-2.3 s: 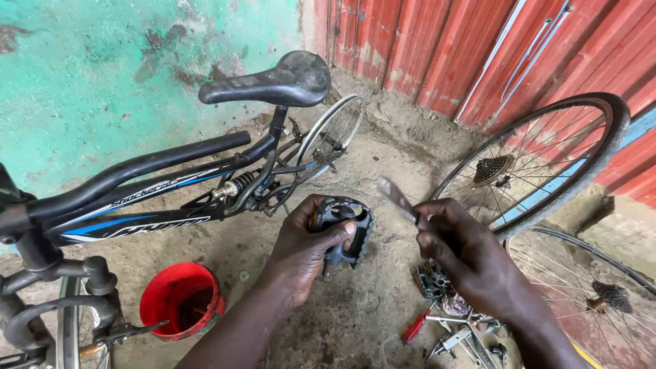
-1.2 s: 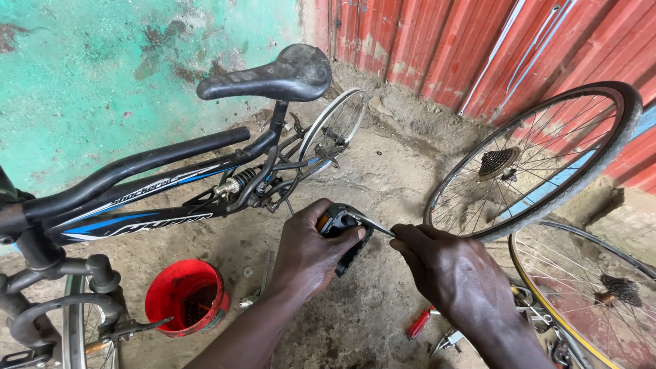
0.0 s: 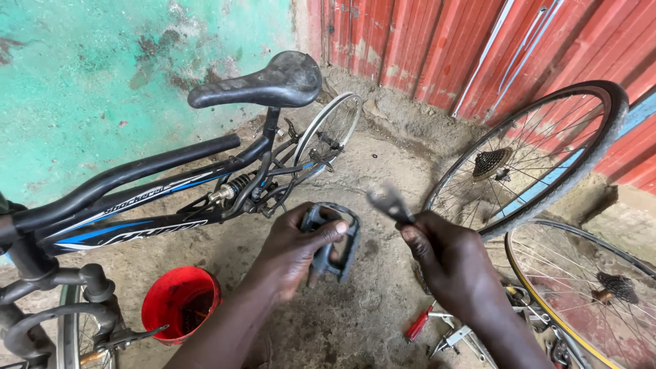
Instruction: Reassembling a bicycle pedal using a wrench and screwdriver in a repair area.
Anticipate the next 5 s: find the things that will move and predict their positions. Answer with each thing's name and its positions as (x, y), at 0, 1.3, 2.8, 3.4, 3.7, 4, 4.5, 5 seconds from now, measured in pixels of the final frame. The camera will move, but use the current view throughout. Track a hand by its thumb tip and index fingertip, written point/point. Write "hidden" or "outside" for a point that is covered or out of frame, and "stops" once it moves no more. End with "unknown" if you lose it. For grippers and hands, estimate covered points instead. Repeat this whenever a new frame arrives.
gray pedal with orange reflector: (332, 241) (369, 227) (356, 229) (360, 239) (362, 243) (360, 241) (360, 243) (362, 248)
left hand: (341, 230)/(334, 220) (372, 251)/(362, 217) (366, 237)/(359, 216) (374, 247)/(365, 226) (377, 249)/(370, 231) (374, 245)/(368, 229) (373, 245)/(369, 233) (373, 254)/(367, 230)
right hand: (403, 234)/(408, 250) (374, 235)/(383, 231) (425, 249)/(400, 210) (401, 237)/(404, 232) (404, 238)/(415, 237) (396, 235)/(406, 236) (400, 236)/(411, 238) (402, 246)/(412, 246)

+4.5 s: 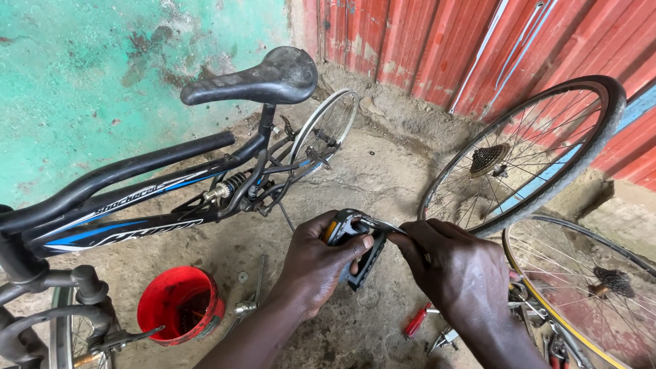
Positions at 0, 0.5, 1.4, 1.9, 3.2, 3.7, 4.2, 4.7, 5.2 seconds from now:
gray pedal with orange reflector: (357, 243) (358, 248) (353, 247) (356, 255) (373, 242) (360, 241) (356, 244) (357, 252) (354, 252)
flat wrench with dark red handle: (405, 235) (409, 237) (400, 243) (404, 244) (412, 248) (415, 237) (394, 238) stops
left hand: (370, 245)/(366, 232) (371, 254)/(364, 230) (370, 254)/(359, 239) (374, 262)/(367, 239) (374, 273)/(373, 223) (369, 246)/(357, 231) (374, 253)/(360, 237) (375, 263)/(363, 241) (373, 264)/(361, 245)
right hand: (397, 235)/(409, 238) (399, 246)/(410, 245) (397, 243)/(410, 251) (396, 246)/(416, 257) (378, 247)/(385, 266) (403, 237)/(406, 215) (393, 242)/(400, 242) (391, 248)/(400, 247) (390, 249)/(407, 256)

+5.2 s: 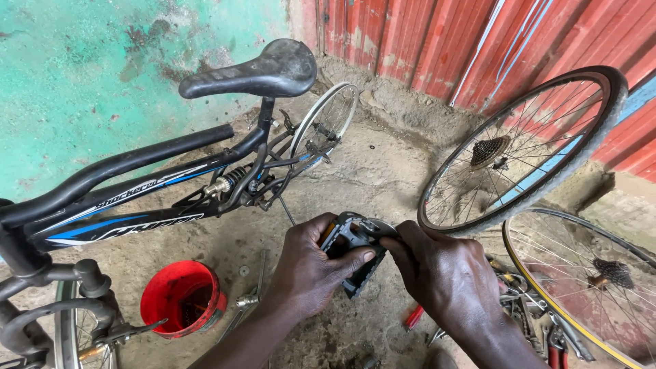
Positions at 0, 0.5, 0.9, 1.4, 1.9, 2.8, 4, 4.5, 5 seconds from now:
gray pedal with orange reflector: (353, 248) (348, 237) (364, 252) (354, 251) (355, 259) (332, 231) (347, 216) (345, 207) (370, 228)
flat wrench with dark red handle: (395, 237) (410, 232) (412, 250) (415, 229) (390, 242) (436, 241) (383, 288) (383, 270) (409, 264)
left hand: (372, 260)/(359, 241) (365, 245)/(352, 231) (362, 230)/(359, 233) (339, 225)/(378, 227) (376, 267)/(383, 248) (340, 221)/(361, 201) (345, 222)/(362, 180) (357, 213)/(358, 199) (375, 227)/(371, 229)
right hand: (388, 244)/(406, 252) (405, 228)/(409, 229) (391, 235)/(397, 253) (406, 237)/(409, 234) (391, 251)/(397, 250) (414, 232)/(423, 253) (382, 248)/(364, 265) (382, 238)/(370, 250) (401, 236)/(394, 249)

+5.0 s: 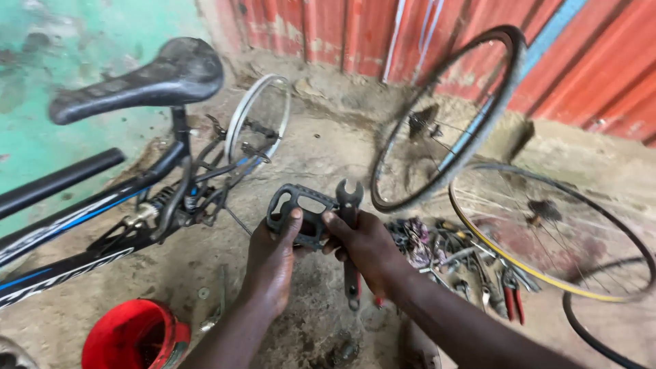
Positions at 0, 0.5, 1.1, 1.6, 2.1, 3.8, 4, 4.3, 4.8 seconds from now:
gray pedal with orange reflector: (302, 216) (341, 261) (392, 313) (457, 353) outside outside stops
flat wrench with dark red handle: (351, 244) (384, 272) (451, 313) (450, 327) stops
yellow squeeze bottle with red cap: hidden hidden hidden hidden outside hidden outside (443, 287) (344, 305)
left hand: (299, 216)/(300, 218) (354, 246)/(356, 255) (412, 299)/(411, 297) (480, 330)/(486, 332) (354, 318)/(357, 322) (439, 338)/(441, 341) (418, 317)/(422, 317) (384, 303)/(380, 285) (335, 320)/(339, 310)
right hand: (328, 219)/(325, 234) (376, 254)/(379, 259) (489, 302)/(478, 305) (494, 340)/(490, 336) outside unknown

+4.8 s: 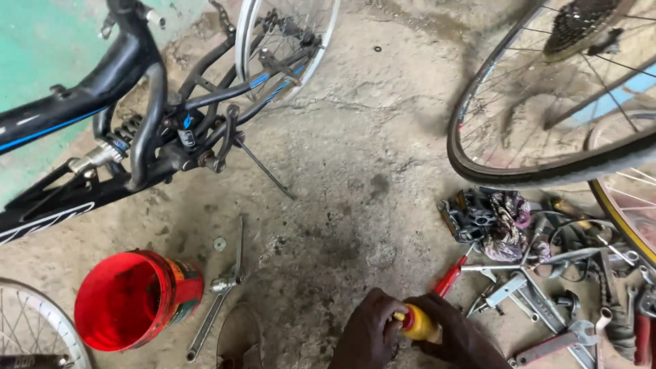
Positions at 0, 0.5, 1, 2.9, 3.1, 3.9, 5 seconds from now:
yellow squeeze bottle with red cap: (417, 322) (411, 322) (504, 308) outside stops
purple patterned rag: (509, 225) (509, 225) (509, 225) (525, 235) (498, 285) hidden outside
black pedal with orange reflector: (474, 211) (474, 211) (474, 211) (474, 211) (474, 211) (474, 211) (309, 260)
red-handled screwdriver: (454, 272) (454, 272) (454, 272) (454, 272) (454, 272) (454, 272) (471, 281)
left hand: (397, 327)/(405, 317) (391, 312)/(380, 315) (391, 308)/(381, 304) unknown
right hand: (418, 348)/(410, 306) (419, 343)/(409, 300) (479, 320)/(509, 296) (578, 275)/(575, 267) (545, 332)/(520, 332) unknown

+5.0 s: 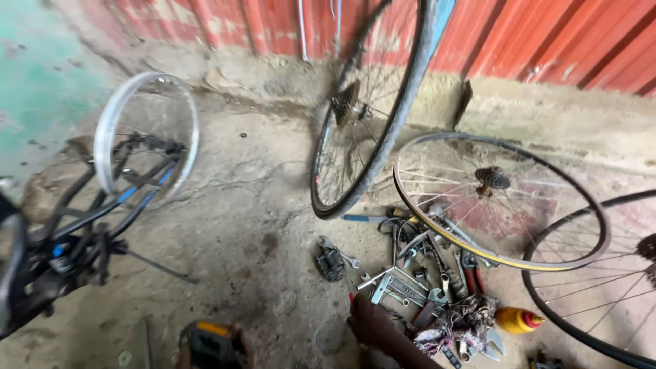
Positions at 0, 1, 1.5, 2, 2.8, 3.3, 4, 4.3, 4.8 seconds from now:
black pedal with orange reflector: (213, 344) (146, 331) (110, 357) outside (85, 366) (4, 322) outside outside (205, 314)
red-handled screwdriver: (353, 299) (211, 272) (121, 342) (213, 245) (201, 242) (172, 310) (226, 327) (176, 353) outside
left hand: (186, 337)/(220, 322) (111, 312)/(147, 303) (60, 298)/(150, 302) outside/(39, 261) outside/(132, 273) outside outside outside (168, 305)/(177, 318)
right hand: (355, 318)/(358, 313) (153, 351)/(176, 325) outside (162, 324)/(173, 289) (175, 322)/(174, 307) outside/(187, 337) (255, 350)/(246, 336) outside/(200, 361) outside

